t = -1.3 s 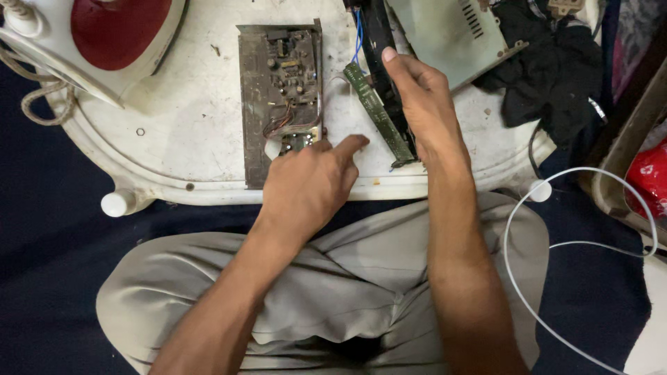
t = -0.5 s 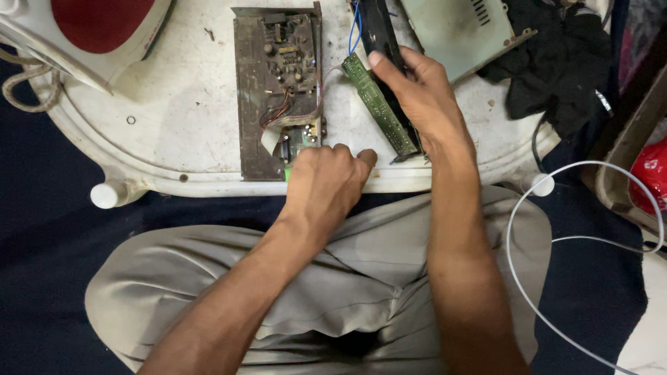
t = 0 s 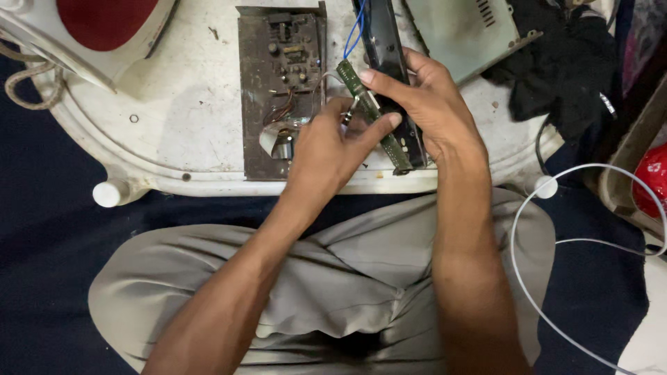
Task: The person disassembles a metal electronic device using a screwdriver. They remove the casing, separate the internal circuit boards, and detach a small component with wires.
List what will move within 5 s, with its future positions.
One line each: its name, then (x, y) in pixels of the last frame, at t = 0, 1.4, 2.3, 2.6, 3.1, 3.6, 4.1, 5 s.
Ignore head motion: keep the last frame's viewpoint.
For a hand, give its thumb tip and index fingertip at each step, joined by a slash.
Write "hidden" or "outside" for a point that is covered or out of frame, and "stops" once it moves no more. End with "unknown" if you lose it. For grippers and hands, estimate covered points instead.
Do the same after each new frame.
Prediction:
long black plastic front panel: (391, 71) (386, 79) (383, 80) (381, 79) (373, 82) (357, 85) (371, 84) (389, 82)
narrow green and brown circuit board: (373, 115) (273, 87) (257, 69) (250, 65) (223, 118) stops
green and grey screwdriver: (344, 122) (246, 94) (222, 72) (227, 71) (299, 68) (272, 57) (273, 65) (299, 42)
small switch with blue wires: hidden hidden hidden hidden hidden (315, 3) outside outside
left hand: (393, 119)/(358, 113) (276, 86)/(265, 92) (243, 74)/(231, 68) (242, 71)/(233, 66) (347, 53)/(327, 35) (330, 29)/(289, 17) (324, 22)/(316, 21) (316, 46)/outside
right hand: (367, 76)/(368, 59) (405, 38)/(370, 58) (401, 38)/(367, 59) (397, 39)/(364, 58) (391, 46)/(359, 54) (370, 75)/(345, 69) (395, 45)/(354, 64) (427, 27)/(375, 34)

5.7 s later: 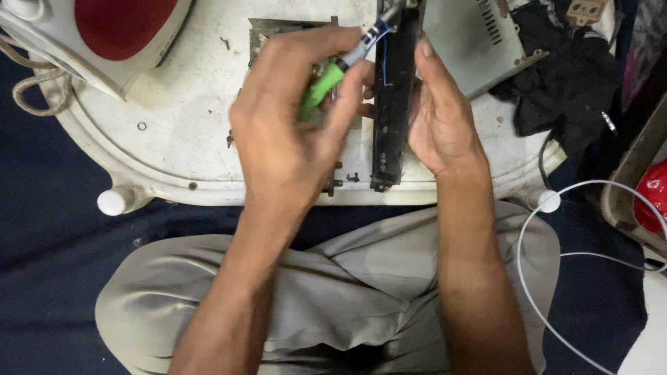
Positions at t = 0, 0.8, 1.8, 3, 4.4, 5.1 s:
green and grey screwdriver: (350, 57) (334, 104) (371, 45) (363, 59) (348, 53) (348, 44)
small switch with blue wires: (401, 6) (396, 16) (384, 25) (375, 33) (377, 28) (381, 24)
left hand: (356, 68)/(342, 49) (366, 85)/(381, 43) (369, 75)/(358, 39) (367, 67)/(349, 67) (348, 70)/(325, 46) (335, 65)/(325, 23)
right hand: (428, 52)/(386, 37) (418, 59)/(406, 15) (410, 65)/(405, 27) (383, 67)/(409, 28) (356, 88)/(410, 18) (355, 95)/(413, 17)

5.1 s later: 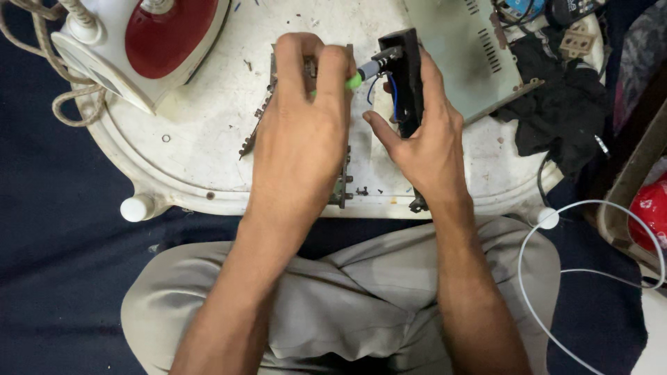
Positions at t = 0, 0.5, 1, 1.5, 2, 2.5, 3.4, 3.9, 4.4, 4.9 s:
long black plastic front panel: (410, 109) (410, 109) (410, 107) (412, 108) (426, 103) (453, 115) (423, 155) (410, 172) (427, 141) (427, 136)
green and grey screwdriver: (363, 74) (366, 70) (368, 75) (366, 83) (365, 80) (360, 114) (327, 101) (318, 107) (351, 93) (370, 91)
small switch with blue wires: (390, 55) (393, 55) (392, 53) (391, 54) (412, 44) (490, 28) (399, 85) (373, 110) (417, 68) (423, 66)
left hand: (351, 92)/(343, 57) (361, 86)/(341, 55) (377, 89)/(335, 65) (374, 94)/(346, 62) (374, 94)/(343, 81) (365, 125)/(342, 115) (333, 108)/(304, 105) (324, 116)/(296, 113) (355, 108)/(338, 86) (367, 109)/(362, 80)
right hand: (365, 116)/(419, 50) (366, 123)/(419, 49) (368, 118)/(417, 45) (372, 117)/(417, 43) (385, 105)/(432, 43) (436, 93)/(447, 53) (385, 153)/(392, 139) (374, 178)/(375, 151) (425, 87)/(409, 69) (436, 87)/(406, 60)

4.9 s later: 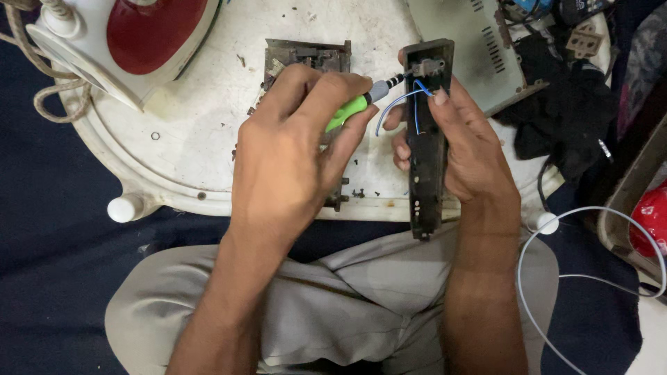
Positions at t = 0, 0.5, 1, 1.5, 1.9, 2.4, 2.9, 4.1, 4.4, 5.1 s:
long black plastic front panel: (428, 141) (425, 140) (425, 122) (426, 124) (434, 127) (431, 126) (445, 135) (449, 133) (446, 135) (442, 140)
green and grey screwdriver: (372, 95) (375, 95) (387, 89) (372, 95) (405, 106) (383, 118) (400, 116) (410, 102) (410, 102) (402, 104)
small switch with blue wires: (427, 67) (426, 70) (419, 66) (414, 71) (437, 85) (427, 94) (443, 101) (451, 88) stops
left hand: (368, 114)/(364, 83) (370, 113)/(370, 82) (370, 118)/(375, 82) (388, 92)/(364, 94) (382, 133)/(385, 90) (399, 118)/(379, 110) (412, 123)/(392, 126) (420, 123)/(384, 111) (393, 123)/(385, 101) (402, 125)/(378, 90)
right hand: (440, 90)/(409, 59) (435, 93)/(411, 72) (451, 78)/(415, 71) (438, 84)/(417, 61) (470, 83)/(424, 82) (454, 90)/(428, 88) (467, 90)/(441, 90) (506, 83)/(440, 80) (504, 78)/(436, 81) (498, 76)/(430, 79)

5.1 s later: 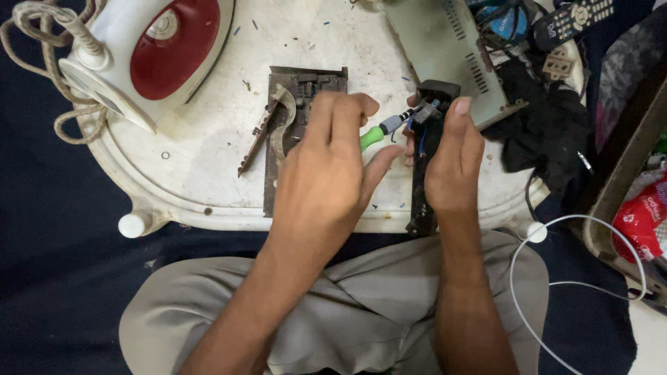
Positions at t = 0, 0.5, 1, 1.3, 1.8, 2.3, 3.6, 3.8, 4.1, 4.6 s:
long black plastic front panel: (425, 156) (422, 157) (417, 159) (417, 160) (421, 160) (427, 159) (399, 188) (398, 187) (403, 184) (440, 160)
green and grey screwdriver: (387, 127) (391, 122) (381, 125) (381, 128) (375, 125) (351, 155) (323, 152) (320, 151) (320, 149) (348, 126)
small switch with blue wires: (426, 111) (423, 109) (415, 111) (415, 113) (395, 120) (387, 119) (354, 165) (354, 168) (357, 165) (386, 129)
left hand: (388, 145)/(365, 116) (390, 136)/(374, 117) (391, 135)/(366, 124) (389, 142)/(366, 129) (380, 137)/(354, 130) (355, 163)/(330, 157) (326, 157)/(305, 146) (325, 156)/(303, 145) (323, 155)/(298, 144) (386, 147)/(366, 116)
right hand: (470, 100)/(413, 103) (463, 100)/(412, 105) (448, 100)/(404, 106) (449, 101)/(404, 108) (467, 97)/(409, 108) (404, 111)/(412, 107) (358, 189)/(361, 154) (360, 188)/(363, 159) (365, 179)/(369, 151) (420, 122)/(418, 119)

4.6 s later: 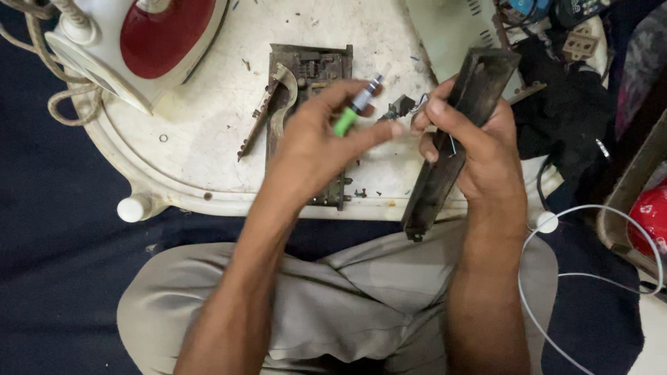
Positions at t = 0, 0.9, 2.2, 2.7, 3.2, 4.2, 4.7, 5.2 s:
long black plastic front panel: (456, 144) (453, 140) (448, 140) (453, 143) (455, 143) (452, 141) (446, 143) (440, 147)
green and grey screwdriver: (359, 104) (367, 90) (361, 85) (371, 95) (377, 108) (367, 101) (375, 103) (366, 97)
small switch with blue wires: (399, 108) (408, 91) (408, 97) (417, 99) (429, 109) (429, 111) (422, 105) (418, 104)
left hand: (399, 127)/(378, 94) (390, 104)/(390, 71) (393, 95)/(392, 91) (401, 110)/(397, 90) (407, 124)/(407, 96) (399, 115)/(404, 72) (410, 120)/(412, 100) (403, 107)/(403, 82)
right hand: (437, 102)/(435, 98) (438, 97)/(426, 80) (447, 99)/(427, 87) (444, 112)/(427, 97) (441, 118)/(422, 99) (442, 111)/(423, 105) (442, 109)/(440, 96) (437, 114)/(430, 103)

